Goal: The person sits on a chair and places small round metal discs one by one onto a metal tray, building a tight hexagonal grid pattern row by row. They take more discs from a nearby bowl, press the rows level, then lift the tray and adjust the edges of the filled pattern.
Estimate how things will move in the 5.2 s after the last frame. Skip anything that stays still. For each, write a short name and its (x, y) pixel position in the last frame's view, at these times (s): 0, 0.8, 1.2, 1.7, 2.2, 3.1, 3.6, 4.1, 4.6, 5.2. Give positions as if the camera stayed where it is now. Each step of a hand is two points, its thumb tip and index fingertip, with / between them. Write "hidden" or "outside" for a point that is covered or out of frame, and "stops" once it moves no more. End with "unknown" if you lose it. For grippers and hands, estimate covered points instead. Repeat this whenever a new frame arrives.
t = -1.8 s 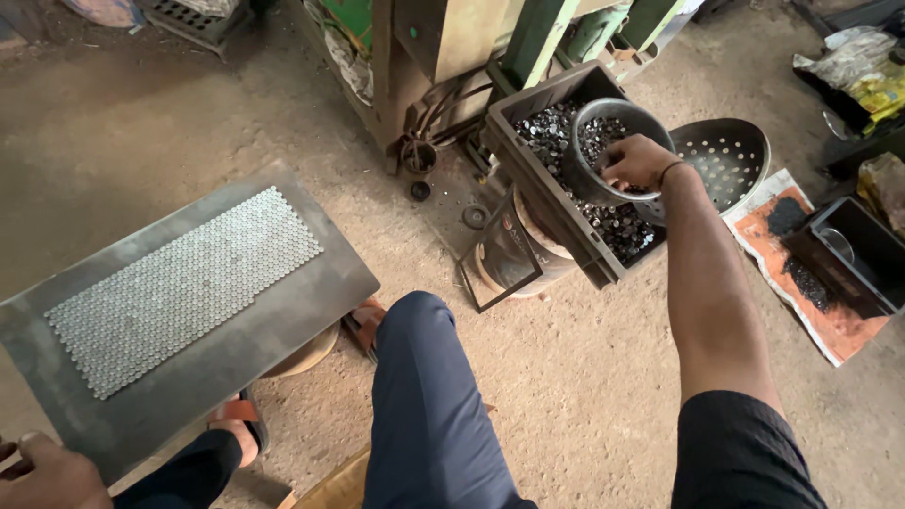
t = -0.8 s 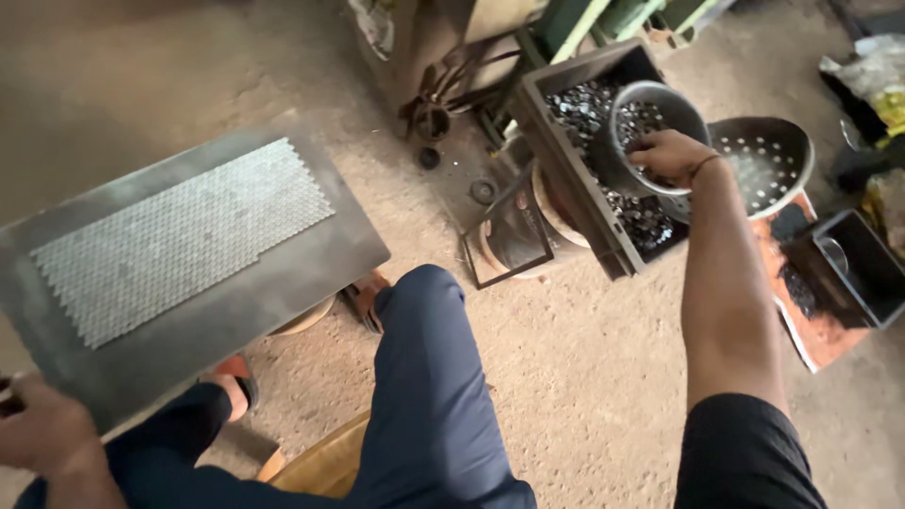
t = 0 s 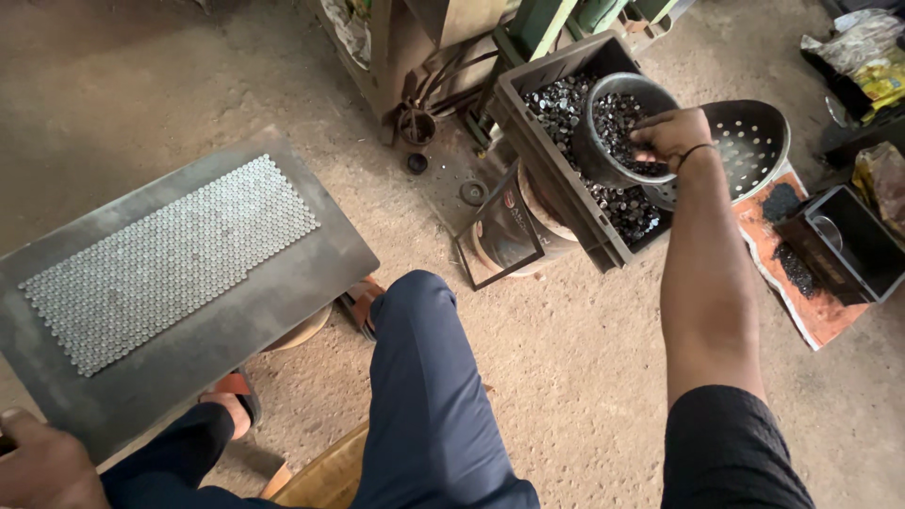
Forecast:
left hand: (12, 435)/(33, 438) (25, 418)/(7, 411) (65, 401)/(46, 399) (76, 392)/(62, 394) (77, 397)/(62, 399) (77, 397)/(61, 398) (79, 395)/(67, 393) (85, 391)/(73, 391) (81, 396)/(70, 393) (85, 407)/(80, 397)
right hand: (632, 130)/(632, 125) (645, 101)/(648, 96) (629, 100)/(631, 97) (597, 128)/(610, 120) (597, 123)/(610, 116) (601, 125)/(606, 115) (601, 127)/(607, 119) (600, 129)/(608, 120) (620, 121)/(624, 136) (618, 88)/(618, 100)

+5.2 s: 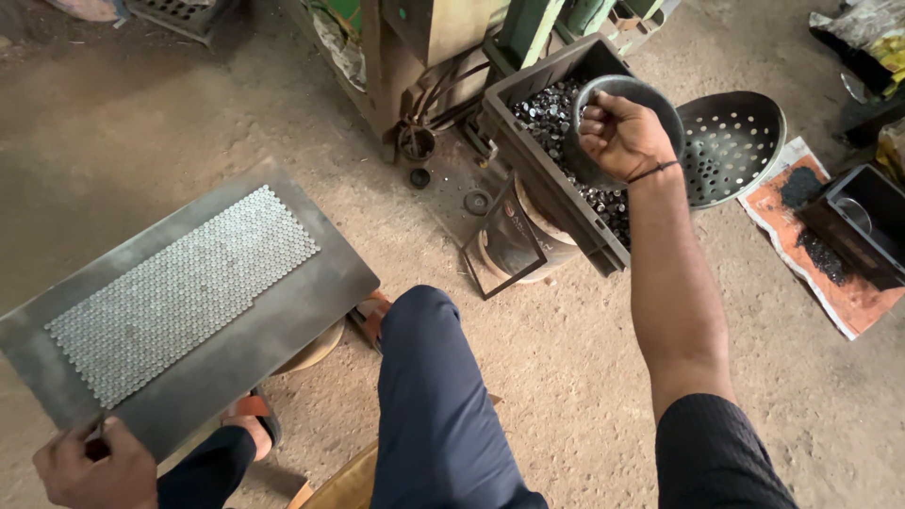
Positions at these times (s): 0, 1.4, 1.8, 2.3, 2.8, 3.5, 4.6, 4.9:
handful of small metal discs: (605, 127) (282, 314) (287, 312) (285, 312) (283, 311) stops
left hand: (108, 438)/(103, 429) (283, 336)/(267, 327) (280, 333)/(266, 331) (279, 328)/(270, 332) (279, 330)/(269, 331) (280, 341)/(279, 337) (281, 339)/(275, 326) (273, 330)/(266, 316)
right hand: (601, 93)/(601, 105) (288, 313)/(278, 307) (303, 304)/(296, 288) (309, 307)/(301, 294) (300, 305)/(298, 299) (297, 310)/(291, 300) (301, 304)/(297, 298) (290, 305)/(288, 296)

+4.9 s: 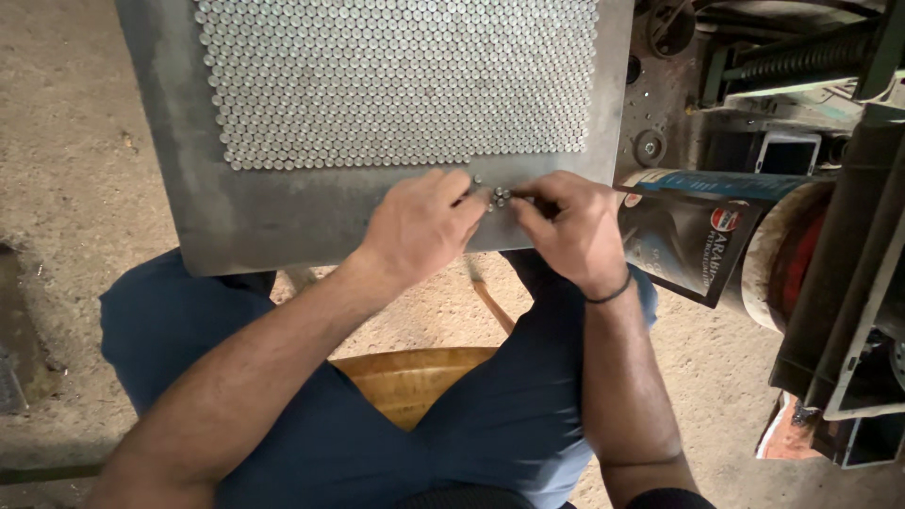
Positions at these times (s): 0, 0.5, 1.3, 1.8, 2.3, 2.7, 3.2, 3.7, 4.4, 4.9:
handful of small metal discs: (496, 197) (498, 196) (496, 197) (492, 198) (480, 201) (474, 200) (498, 196) (491, 172) (491, 164) (501, 164)
left hand: (477, 217)/(483, 196) (478, 210)/(468, 208) (465, 212)/(462, 197) (460, 208)/(453, 200) (459, 204)/(448, 200) (463, 205)/(450, 203) (480, 214)/(458, 203) (478, 186)/(459, 185) (473, 188)/(457, 185) (487, 200)/(483, 170)
right hand: (516, 203)/(521, 190) (525, 182)/(536, 171) (530, 187)/(536, 177) (519, 184)/(522, 169) (484, 210)/(491, 197) (480, 206)/(491, 197) (500, 221)/(523, 213) (499, 183)/(522, 185) (499, 174)/(519, 178) (511, 177)/(526, 174)

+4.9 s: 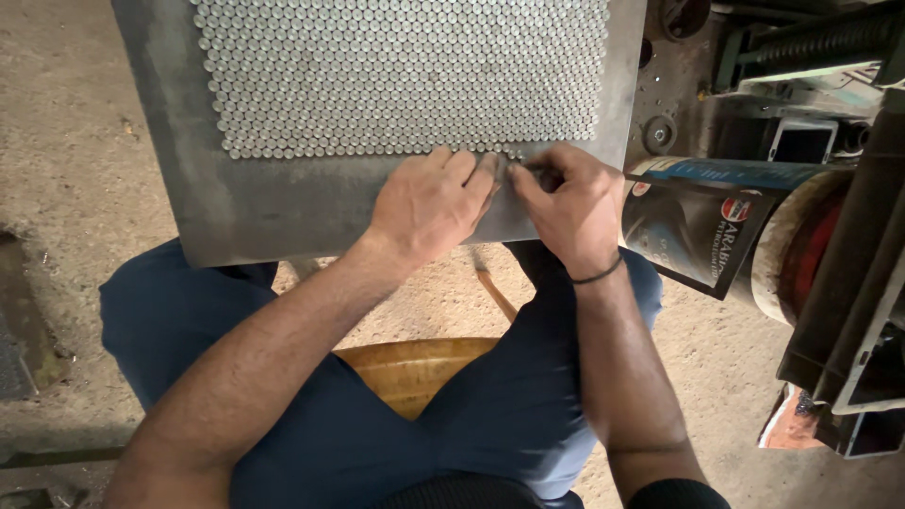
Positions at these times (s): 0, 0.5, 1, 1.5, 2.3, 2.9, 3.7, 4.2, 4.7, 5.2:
handful of small metal discs: (506, 153) (508, 146) (513, 147) (535, 154) (540, 147) stops
left hand: (491, 190)/(488, 159) (499, 194)/(493, 155) (499, 198)/(498, 159) (507, 219)/(518, 181) (527, 213)/(526, 165) (524, 209)/(525, 155) stops
right hand: (517, 166)/(532, 163) (520, 153)/(536, 156) (528, 156)/(546, 159) (544, 183)/(569, 176) (559, 150)/(576, 156) (565, 156)/(576, 150) (553, 155)/(568, 152) (538, 155)/(548, 152) (570, 156)/(584, 153) (576, 149)/(586, 145)

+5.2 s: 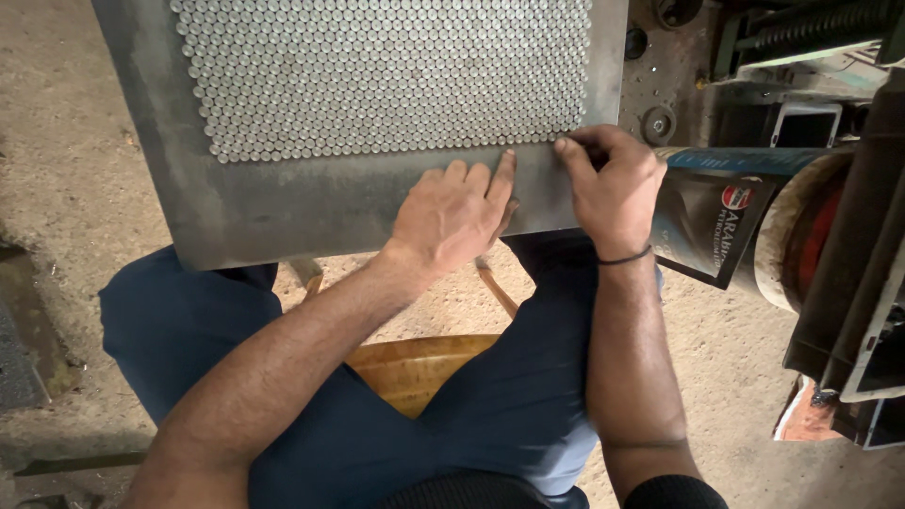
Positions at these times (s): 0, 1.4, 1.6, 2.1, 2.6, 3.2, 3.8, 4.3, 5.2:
left hand: (511, 202)/(508, 153) (511, 204)/(504, 154) (511, 203)/(505, 154) (511, 203)/(503, 154) (506, 207)/(504, 156) (506, 221)/(507, 183) (471, 229)/(466, 212) (452, 245)/(445, 236) (478, 249)/(474, 207)
right hand: (564, 140)/(574, 136) (562, 161)/(560, 146) (563, 155)/(563, 136) (560, 164)/(563, 147) (571, 172)/(579, 163) (619, 124)/(630, 113) outside outside outside

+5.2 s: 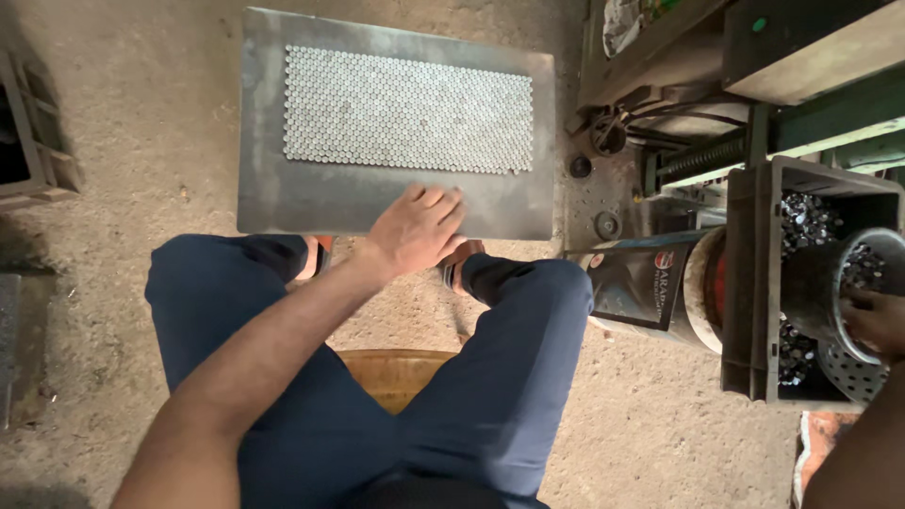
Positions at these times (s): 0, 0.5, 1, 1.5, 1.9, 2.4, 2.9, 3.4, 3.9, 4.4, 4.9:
few small metal discs: hidden hidden hidden (500, 199) (506, 205) (504, 202) (507, 204) (496, 197) (511, 177) (516, 176) (519, 173)
left hand: (458, 239)/(457, 206) (463, 234)/(455, 197) (476, 238)/(472, 224) (485, 211)/(479, 205) (488, 210)/(492, 201) (493, 198)/(487, 198) (500, 200)/(494, 199) (491, 203)/(484, 200) (503, 187)/(498, 182) (509, 186)/(503, 181) (513, 195)/(512, 189)
right hand: (810, 288)/(812, 290) (808, 290)/(807, 291) (762, 246)/(760, 239) (519, 206)/(524, 192) (519, 213)/(520, 199) (509, 218)/(512, 211) (519, 207)/(527, 203) (511, 205)/(516, 196) (521, 186)/(527, 180) (527, 185)/(531, 179) (529, 182)/(533, 177)

